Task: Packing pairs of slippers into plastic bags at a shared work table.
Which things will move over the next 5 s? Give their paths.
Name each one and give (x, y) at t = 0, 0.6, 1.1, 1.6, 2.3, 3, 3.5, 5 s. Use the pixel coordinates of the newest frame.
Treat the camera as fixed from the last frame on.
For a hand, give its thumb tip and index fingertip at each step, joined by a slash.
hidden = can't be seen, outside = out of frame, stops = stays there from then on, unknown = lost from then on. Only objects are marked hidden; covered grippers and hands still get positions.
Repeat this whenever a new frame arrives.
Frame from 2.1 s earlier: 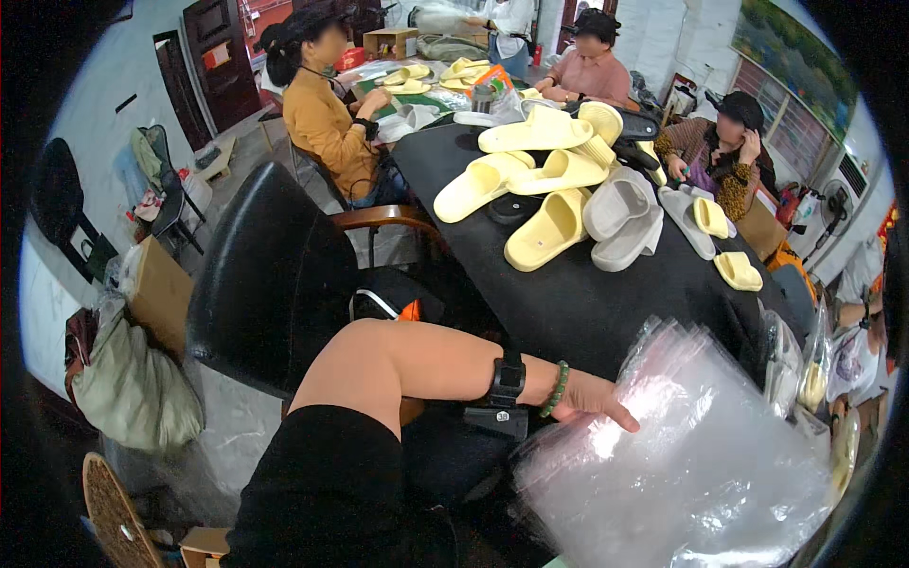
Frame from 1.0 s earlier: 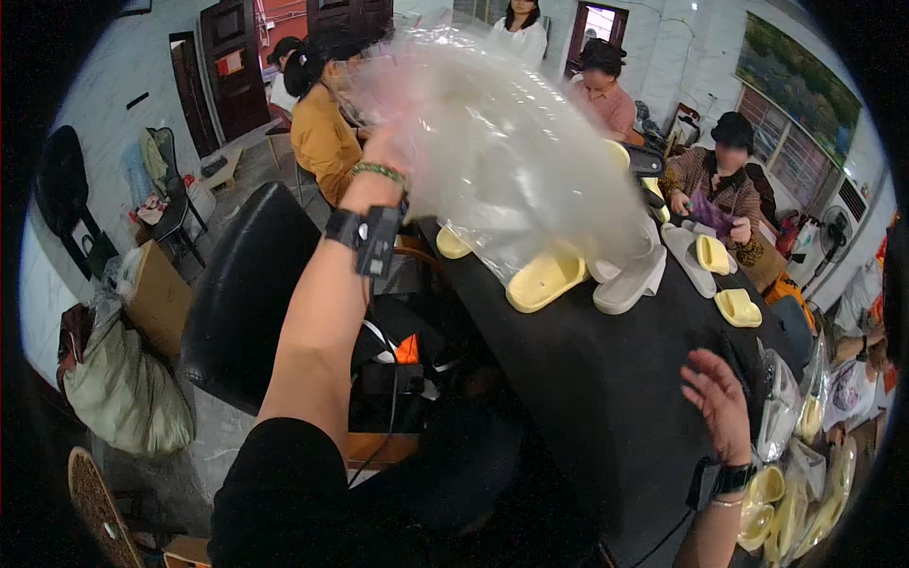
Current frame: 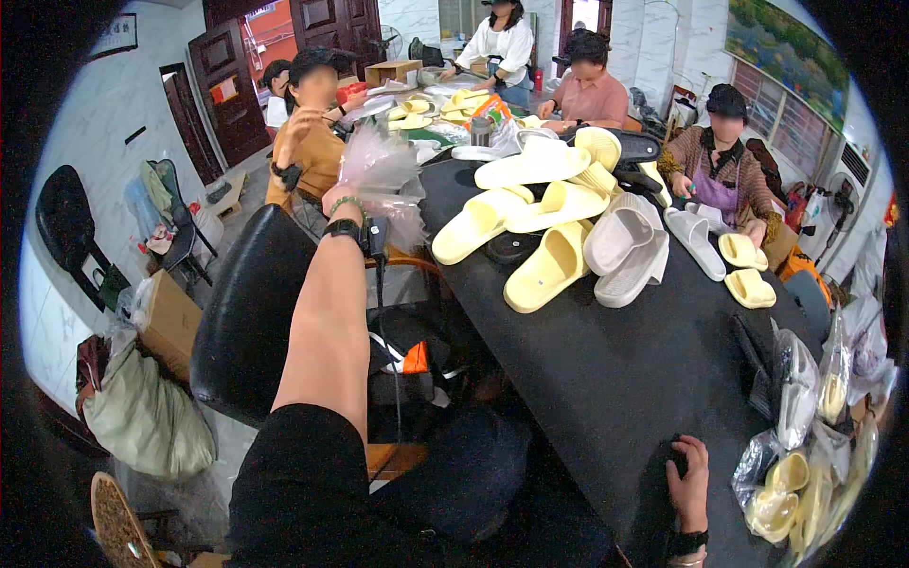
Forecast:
stack of clear plastic bags: (381, 177) (416, 187) (423, 201) (428, 213) (395, 201) (442, 66) hidden hidden
left hand: (384, 203)/(384, 207) (373, 211)/(370, 204) (385, 224)/(381, 216) (390, 212)/(381, 217) (355, 200)/(351, 198) (587, 209)/(599, 176) (699, 487)/(719, 484) (630, 508)/(660, 511)
right hand: (677, 481)/(687, 459) (679, 481)/(687, 460) (681, 482)/(689, 463) (684, 486)/(691, 468) (681, 478)/(689, 460) (671, 509)/(682, 490) outside outside

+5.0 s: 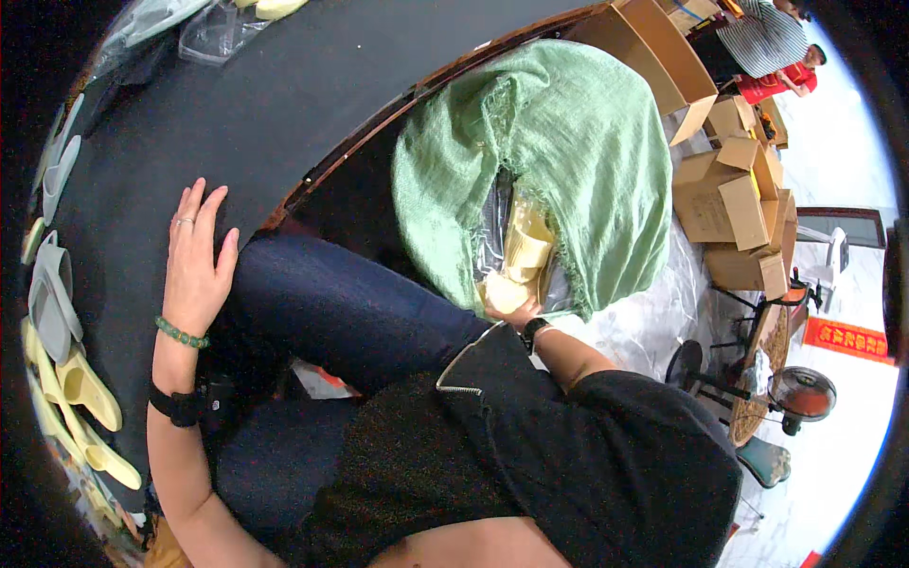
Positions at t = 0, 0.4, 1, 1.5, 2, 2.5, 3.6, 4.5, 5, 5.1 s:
pair of yellow slippers: (523, 253) (517, 253) (508, 243) (529, 243) hidden hidden hidden hidden (548, 212) (556, 216)
clear plastic bag: (523, 253) (517, 253) (508, 243) (529, 243) hidden hidden hidden hidden (548, 215) (557, 220)
left hand: (222, 232)/(217, 189) (219, 233)/(213, 189) (232, 254)/(217, 208) (182, 245)/(163, 213) (147, 271)/(130, 257) (146, 274)/(128, 261) (144, 277)/(127, 263) (148, 278)/(131, 265) (113, 295)/(100, 278) (106, 299)/(94, 281)
right hand: (483, 312)/(532, 292) (500, 313)/(514, 293) (511, 277)/(500, 289) (441, 176)/(434, 185) (376, 144)/(373, 154) (368, 137)/(366, 145) (375, 115)/(370, 116) (287, 159)/(284, 156) (605, 249)/(591, 234) (625, 244)/(612, 232)

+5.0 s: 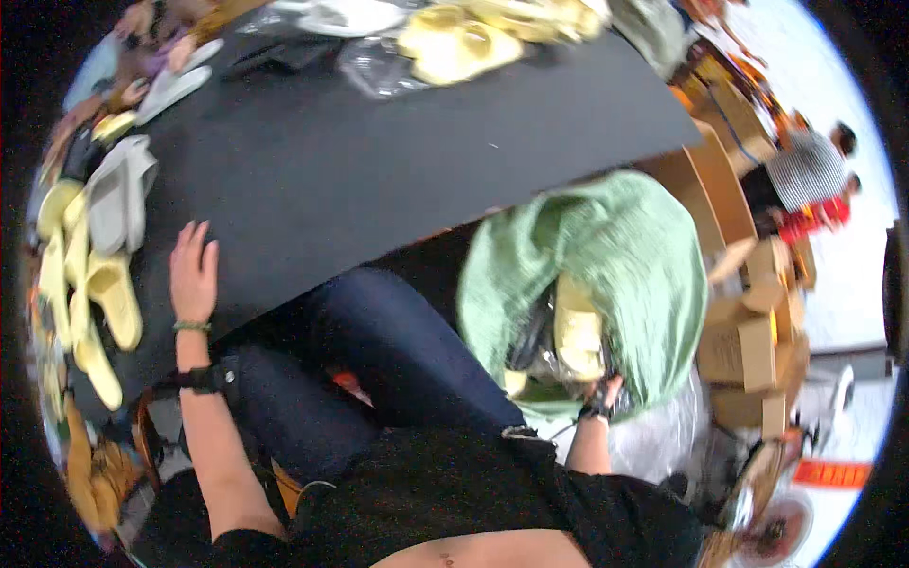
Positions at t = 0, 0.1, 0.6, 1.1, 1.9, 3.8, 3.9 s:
pair of yellow slippers: (577, 327) (583, 332) (623, 327) (597, 241) (288, 156) (302, 174) (302, 174)
clear plastic bag: (577, 329) (583, 335) (624, 327) (591, 236) (280, 169) (303, 181) (303, 181)
pair of black slippers: hidden hidden (667, 340) (706, 238) (358, 35) (450, 68) (450, 68)
clear plastic bag: hidden hidden (667, 341) (706, 224) (341, 45) (443, 73) (443, 73)
bagged pair of yellow slippers: hidden hidden (628, 286) (604, 143) hidden (357, 90) (357, 90)
right hand: (616, 368)/(608, 353) (634, 367)/(626, 355) (687, 365)/(680, 352) (659, 305)/(699, 294) (391, 83)/(378, 86) (503, 240)/(502, 246) (495, 229)/(494, 233)

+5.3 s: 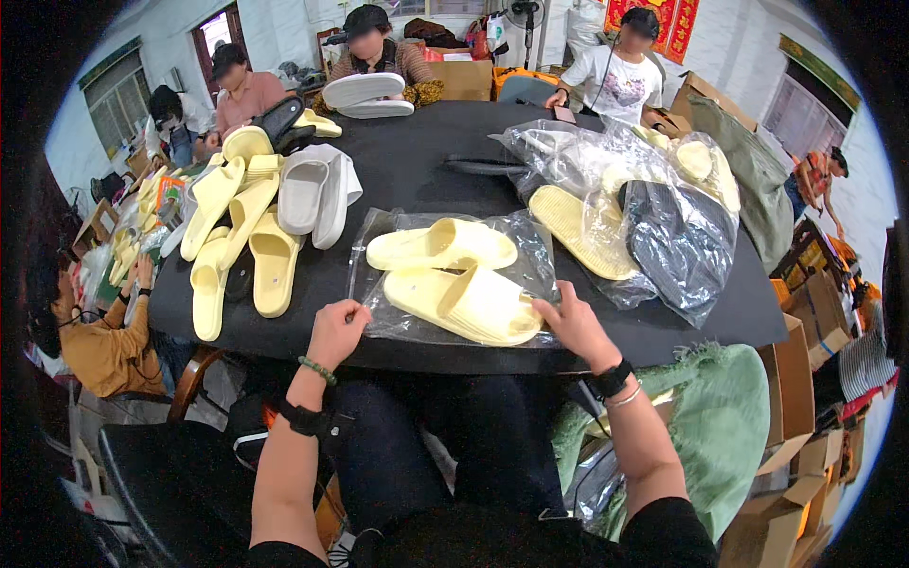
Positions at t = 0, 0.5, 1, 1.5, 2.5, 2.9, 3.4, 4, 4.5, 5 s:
pair of yellow slippers: (452, 280) (450, 276) (443, 277) (455, 280) (457, 276) (457, 276) (457, 276) (467, 280) (375, 288) (257, 232)
left hand: (366, 309)/(361, 315) (407, 266)/(381, 261) (354, 244)/(364, 267) (370, 214)/(370, 226) (361, 296)/(367, 292) (376, 286)/(389, 258) (399, 285)/(426, 242) (461, 286)/(457, 266) (361, 291)/(365, 270) (247, 227)/(229, 232)
right hand: (540, 298)/(559, 284) (534, 209)/(544, 229) (532, 208)/(534, 219) (529, 204)/(528, 217) (540, 340)/(546, 277) (530, 279)/(540, 247) (547, 346)/(532, 262) (552, 352)/(535, 266) (545, 345)/(526, 259) (529, 333)/(537, 257)

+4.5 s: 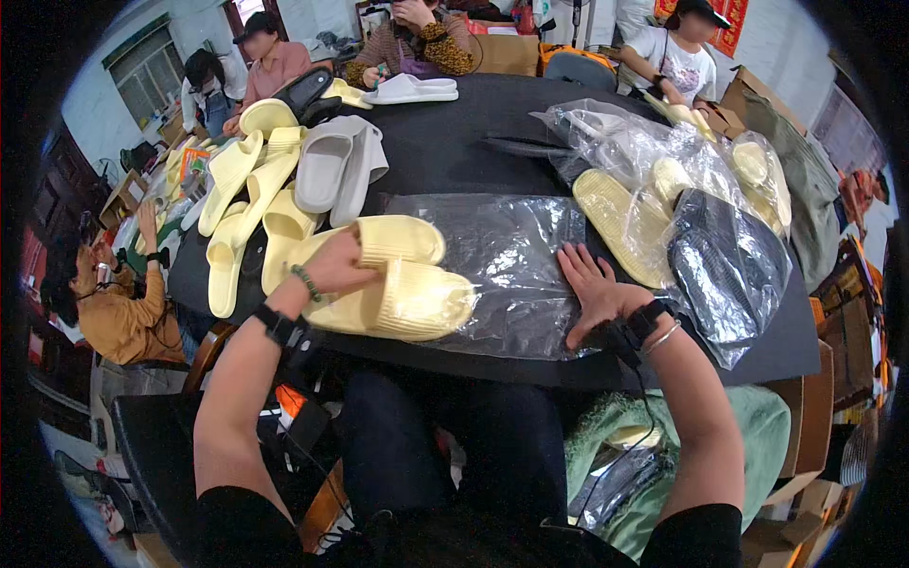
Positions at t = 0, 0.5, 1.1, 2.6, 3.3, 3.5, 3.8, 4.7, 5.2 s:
pair of yellow slippers: (386, 280) (252, 221) (502, 277) (414, 287) (413, 285) (411, 282) (412, 292) (430, 134) (430, 134)
clear plastic bag: (483, 275) (471, 273) (464, 275) hidden (483, 283) stops
left hand: (376, 277)/(382, 254) (249, 212)/(232, 216) (514, 262)/(488, 256) (418, 287)/(394, 282) (422, 277)/(398, 280) (420, 279)/(396, 285) (422, 285)/(399, 288) (455, 296)/(446, 261) (433, 312)/(430, 278)
right hand: (571, 350)/(560, 252) (554, 338)/(571, 253) (538, 335)/(574, 282) unknown

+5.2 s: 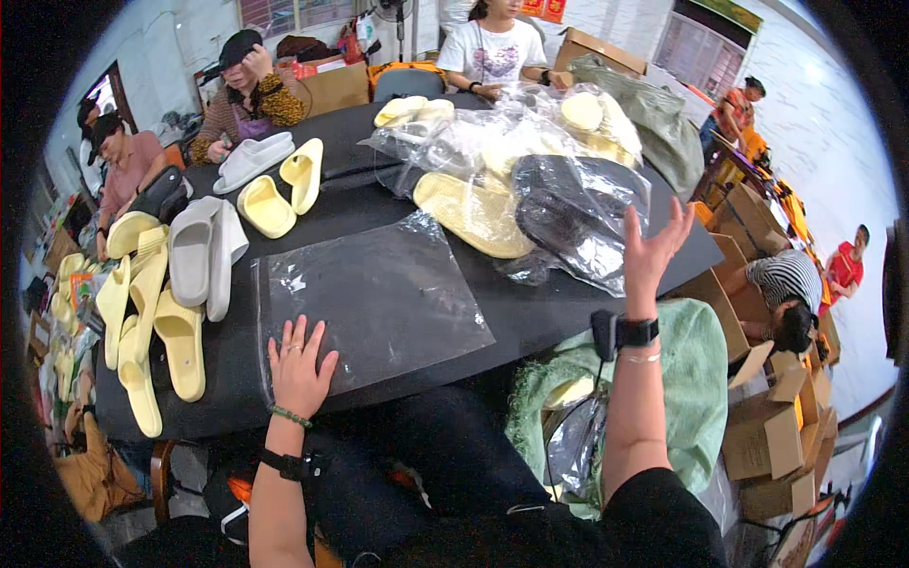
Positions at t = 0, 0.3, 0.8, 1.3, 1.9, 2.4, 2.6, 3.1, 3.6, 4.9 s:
pair of black slippers: (579, 213) (583, 216) (572, 210) (325, 213) (335, 297) (322, 301) (329, 302) (340, 302) (340, 302) (154, 330)
clear plastic bag: (582, 220) (583, 220) (566, 211) (326, 218) (346, 297) (343, 299) (345, 300) (353, 297) (352, 303) (341, 292)
right hand: (629, 212)/(670, 200) (651, 206)/(648, 221) (651, 178)/(650, 189) (480, 223)/(442, 201) (474, 331)/(431, 312) (489, 309)/(451, 309) (500, 308)/(464, 305) (418, 265)/(426, 225) (427, 289)/(435, 238) (448, 332)/(422, 246)

